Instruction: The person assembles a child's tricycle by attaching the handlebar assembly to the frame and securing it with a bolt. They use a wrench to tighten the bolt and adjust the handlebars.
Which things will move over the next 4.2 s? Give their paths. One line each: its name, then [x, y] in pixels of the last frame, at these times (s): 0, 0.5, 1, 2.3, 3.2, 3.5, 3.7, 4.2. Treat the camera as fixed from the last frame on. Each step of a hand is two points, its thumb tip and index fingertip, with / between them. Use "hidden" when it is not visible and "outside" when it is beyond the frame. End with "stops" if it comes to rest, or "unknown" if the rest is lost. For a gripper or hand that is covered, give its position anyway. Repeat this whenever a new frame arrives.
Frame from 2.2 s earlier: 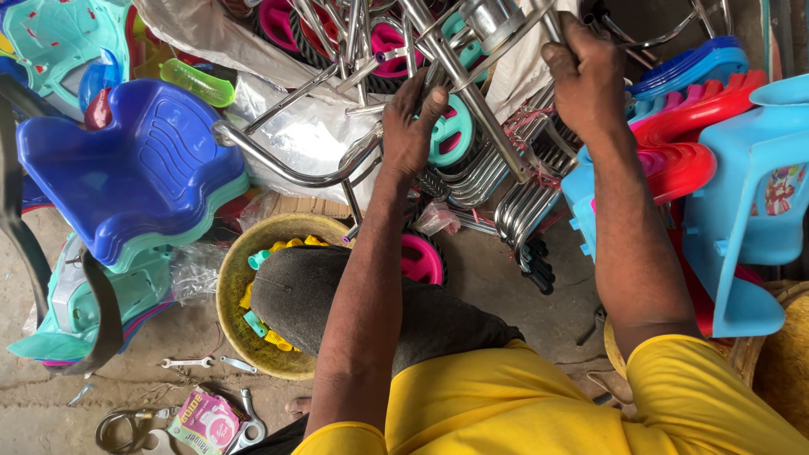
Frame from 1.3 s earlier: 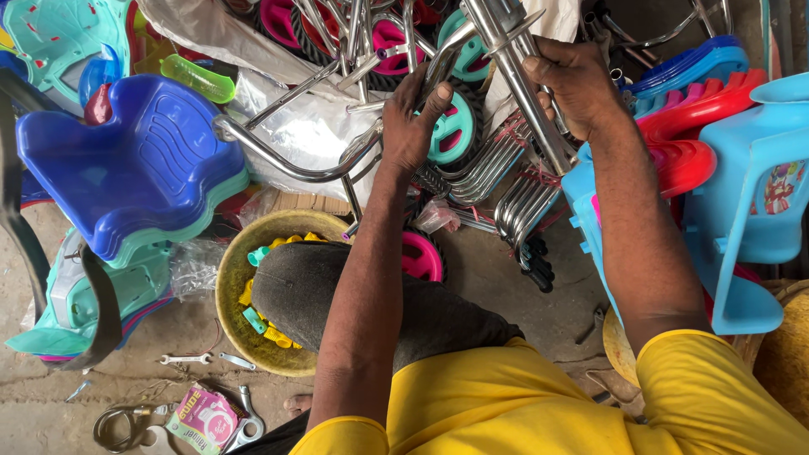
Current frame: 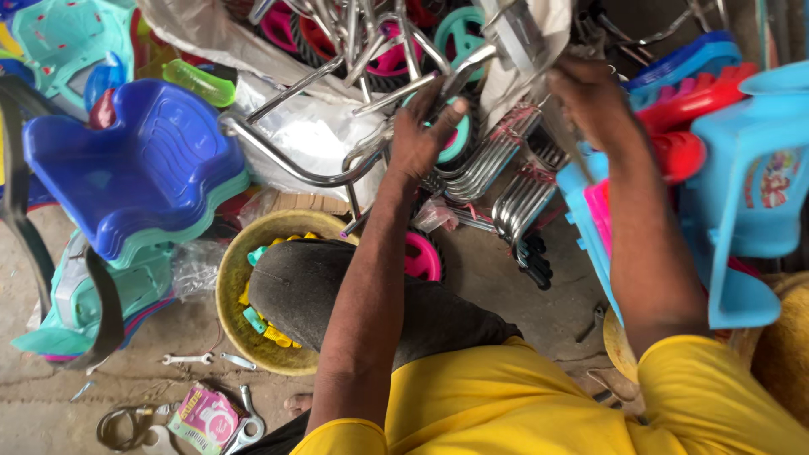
chrome handlebar and fork assembly: [531, 57] [532, 48] [508, 59] [506, 57] [536, 52] [518, 56] stops
right hand: [539, 75]/[532, 75] [520, 81]/[520, 77] [558, 62]/[570, 27] [560, 48]/[556, 39] [506, 74]/[496, 92] [530, 62]/[529, 72] [561, 54]/[558, 34] [538, 61]/[527, 66]

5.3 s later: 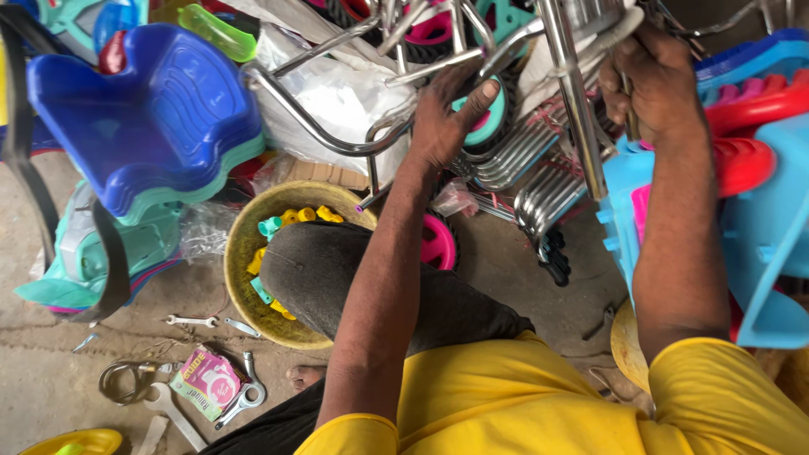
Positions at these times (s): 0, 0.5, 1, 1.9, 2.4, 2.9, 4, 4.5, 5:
chrome handlebar and fork assembly: [588, 51] [571, 36] [396, 82] [151, 340] [197, 344] outside stops
left hand: [495, 93]/[475, 59] [490, 93]/[470, 64] [292, 87]/[340, 57] [102, 399]/[108, 389] [102, 387]/[108, 367] outside outside outside outside
right hand: [622, 43]/[609, 49] [646, 45]/[647, 38] [451, 95]/[452, 96] [248, 263]/[250, 261] [269, 248]/[258, 237] outside outside unknown

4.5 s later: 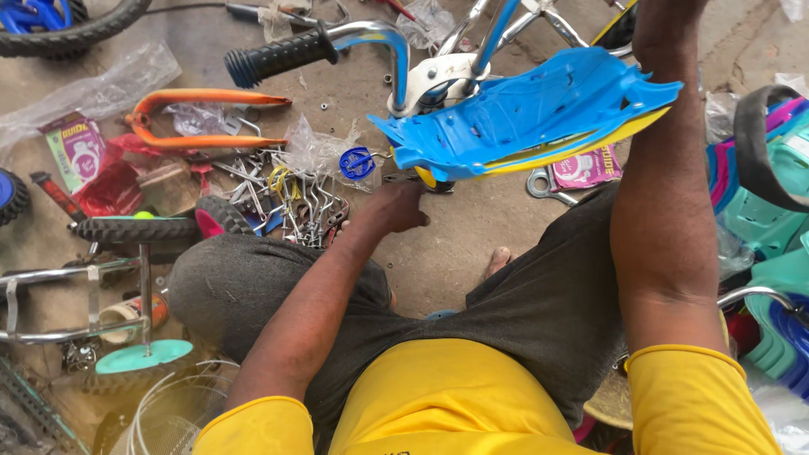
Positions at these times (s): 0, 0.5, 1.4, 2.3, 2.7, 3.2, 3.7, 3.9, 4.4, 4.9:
tricycle with blue and yellow front shield: [461, 95] [447, 74] [397, 65] [400, 70] [404, 75] [400, 62] [398, 67] [398, 70] stops
left hand: [426, 222]/[423, 193] [448, 215]/[446, 179] [410, 182]/[392, 151] [436, 180]/[419, 144] [438, 185]/[424, 167] [412, 162]/[393, 142] [415, 167]/[390, 135] [420, 173]/[396, 144] [421, 182]/[402, 144] [418, 183]/[401, 143]

